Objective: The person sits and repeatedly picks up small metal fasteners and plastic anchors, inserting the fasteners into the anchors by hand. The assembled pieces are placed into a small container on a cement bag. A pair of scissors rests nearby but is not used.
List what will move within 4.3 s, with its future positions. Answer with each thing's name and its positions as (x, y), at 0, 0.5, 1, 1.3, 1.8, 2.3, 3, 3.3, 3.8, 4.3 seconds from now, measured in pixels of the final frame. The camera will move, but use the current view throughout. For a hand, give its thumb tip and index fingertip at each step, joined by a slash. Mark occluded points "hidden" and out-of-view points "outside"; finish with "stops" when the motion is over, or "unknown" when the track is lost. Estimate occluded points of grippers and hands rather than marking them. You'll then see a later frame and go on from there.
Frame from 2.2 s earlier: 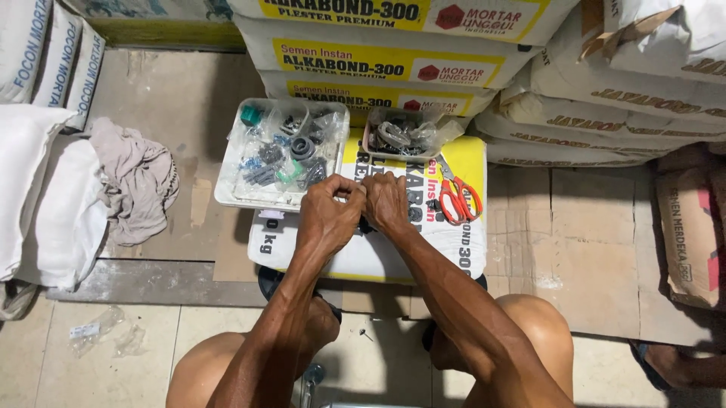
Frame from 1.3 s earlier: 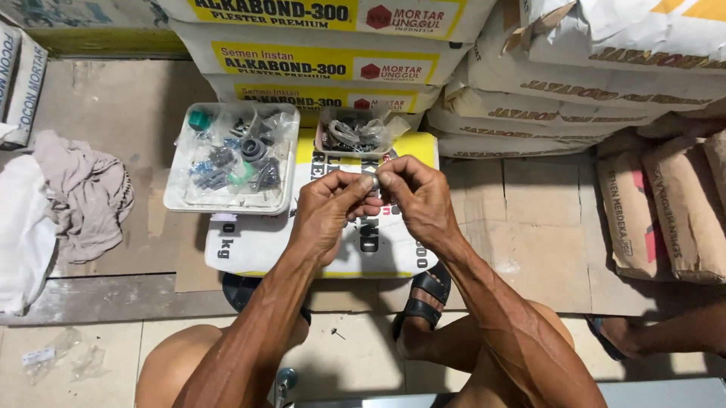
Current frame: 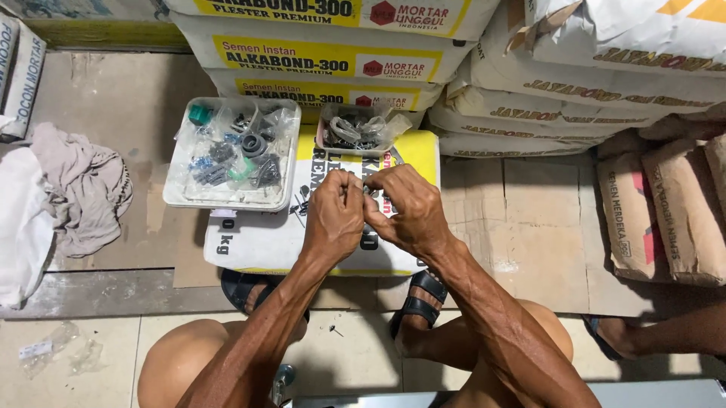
left hand: (356, 184)/(366, 191) (372, 186)/(374, 187) (366, 198)/(374, 197) (365, 193)/(366, 197) (359, 190)/(365, 195) (349, 206)/(353, 211) (346, 206)/(351, 207) (348, 207)/(352, 207) (369, 212)/(378, 205) (368, 190)/(369, 183)
right hand: (366, 192)/(366, 188) (381, 198)/(380, 187) (376, 187)/(381, 193) (372, 183)/(379, 189) (383, 197)/(380, 203) (398, 192)/(397, 201) (379, 217)/(382, 209) (384, 205)/(385, 209) (381, 204)/(389, 211) (391, 193)/(384, 205)

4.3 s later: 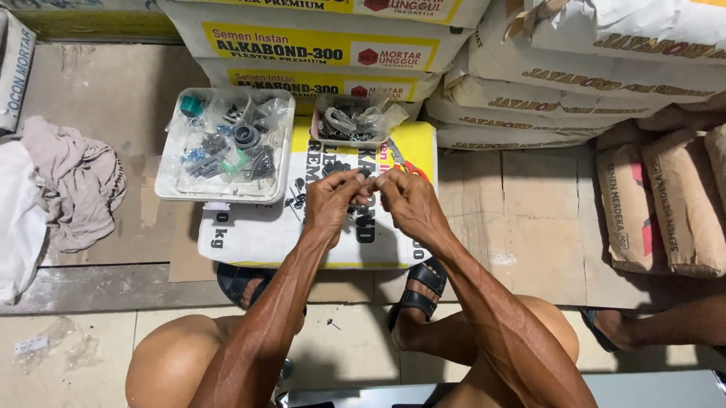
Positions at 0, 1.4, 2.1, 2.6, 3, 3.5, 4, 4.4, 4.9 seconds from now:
small metal nail with round head: (370, 181) (369, 189) (369, 178) (376, 186) (363, 181) (289, 134) hidden hidden hidden
left hand: (361, 179)/(363, 172) (356, 190)/(367, 189) (356, 180)/(366, 174) (377, 187)/(378, 182) (362, 173)/(365, 182) (289, 136)/(301, 168) (303, 156)/(306, 172) (305, 151)/(309, 168) (321, 165)/(324, 169)
right hand: (385, 182)/(378, 194) (371, 196)/(368, 204) (368, 200)/(368, 172) (376, 183)/(381, 185) (372, 179)/(362, 170) (337, 185)/(335, 178) (305, 205)/(309, 197) (333, 187)/(336, 184) (334, 172)/(335, 175)

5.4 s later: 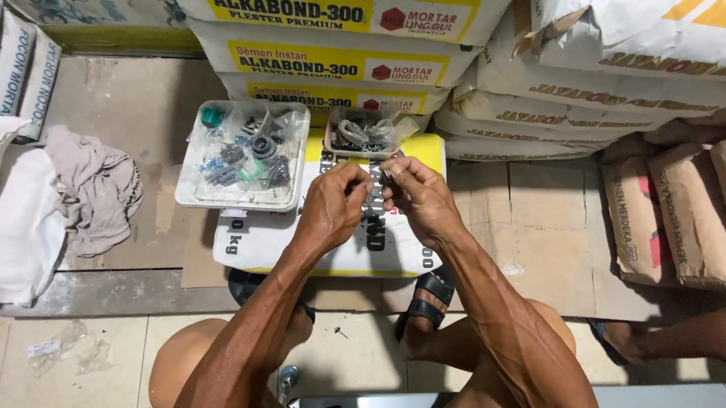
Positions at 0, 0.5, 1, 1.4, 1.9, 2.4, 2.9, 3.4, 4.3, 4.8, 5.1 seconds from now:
small metal nail with round head: hidden (398, 193) (398, 196) (398, 198) (394, 195) (392, 176) (378, 181) hidden hidden hidden hidden
small black plastic anchor cap: (387, 175) (405, 190) (410, 174) (404, 198) hidden hidden hidden hidden hidden hidden hidden
left hand: (367, 183)/(372, 187) (389, 190)/(394, 194) (384, 184)/(388, 187) (388, 194)/(393, 199) (388, 195)/(392, 199) (387, 176)/(376, 175) (367, 184)/(373, 183) (304, 165)/(310, 160) (322, 170)/(323, 167) (323, 178)/(322, 177) (343, 211)/(341, 211)
right hand: (392, 167)/(384, 170) (405, 194)/(404, 186) (417, 175)/(410, 167) (411, 196)/(408, 189) (400, 198)/(398, 189) (400, 181)/(403, 169) (380, 190)/(379, 183) (356, 203)/(355, 193) (375, 201)/(372, 198) (384, 228)/(379, 218) (378, 221)/(376, 218)

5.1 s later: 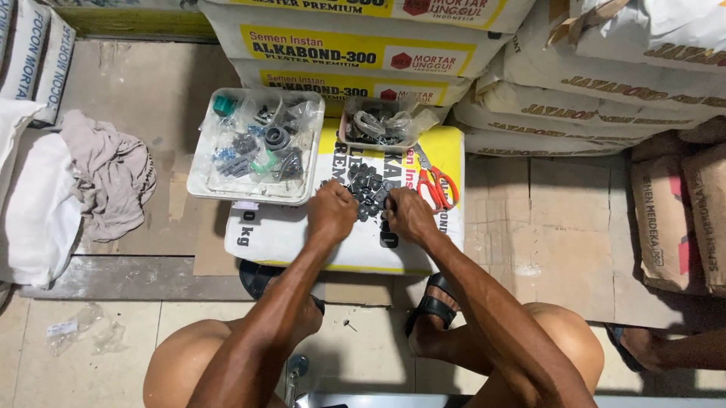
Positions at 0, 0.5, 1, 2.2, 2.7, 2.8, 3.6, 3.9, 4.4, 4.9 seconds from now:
small metal nail with round head: hidden hidden (306, 148) (405, 173) (405, 178) (405, 180) (412, 178) (404, 189) (339, 141) (318, 139)
left hand: (356, 205)/(354, 204) (369, 200)/(373, 199) (305, 147)/(295, 146) (394, 168)/(391, 164) (388, 173)/(397, 170) (390, 176)/(401, 173) (397, 168)/(409, 171) (399, 182)/(408, 184) (339, 148)/(339, 172) (327, 145)/(328, 172)
right hand: (391, 215)/(389, 212) (379, 193)/(380, 194) (335, 201)/(328, 192) (420, 191)/(417, 178) (409, 194)/(406, 180) (411, 195)/(407, 182) (414, 190)/(415, 164) (408, 184)/(409, 179) (342, 196)/(345, 191) (356, 193)/(351, 188)

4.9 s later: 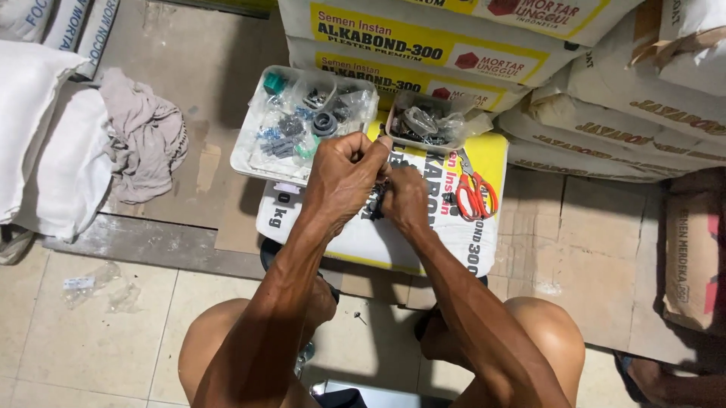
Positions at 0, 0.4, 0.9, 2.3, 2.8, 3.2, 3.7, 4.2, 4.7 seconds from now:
small metal nail with round head: (382, 135) (400, 149) (401, 159) (458, 183) (452, 198) (462, 201) (455, 196) hidden hidden
left hand: (391, 143)/(387, 170) (412, 163)/(407, 181) (417, 176)/(414, 190) (446, 187)/(450, 193) (443, 202)/(449, 205) (449, 198)/(452, 189) (443, 194)/(447, 192) (383, 205)/(387, 201) (419, 185)/(413, 192)
right hand: (390, 191)/(385, 184) (391, 201)/(397, 194) (398, 199)/(403, 197) (473, 186)/(469, 178) (455, 203)/(458, 201) (475, 211)/(472, 199) (459, 205)/(459, 197) (487, 206)/(486, 202) (508, 200)/(508, 195)

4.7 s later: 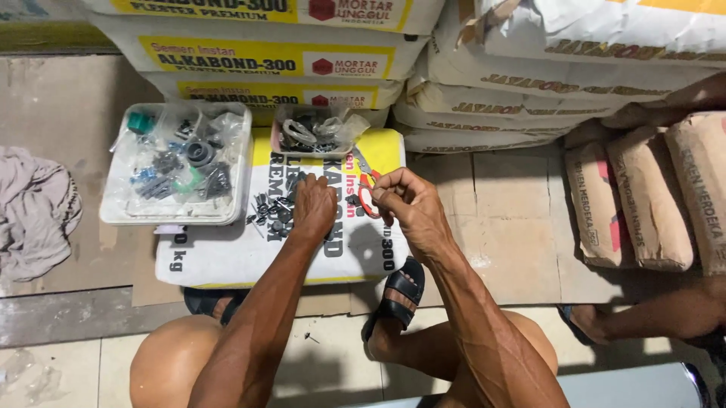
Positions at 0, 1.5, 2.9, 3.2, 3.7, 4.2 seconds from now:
left hand: (327, 192)/(323, 200) (327, 194)/(325, 187) (323, 193)/(329, 186) (335, 196)/(336, 187) (326, 187)/(331, 187) (331, 190)/(329, 184)
right hand: (373, 193)/(374, 188) (347, 196)/(341, 197) (335, 200)/(332, 178) (340, 195)/(338, 180) (347, 187)/(337, 181) (341, 198)/(330, 201)

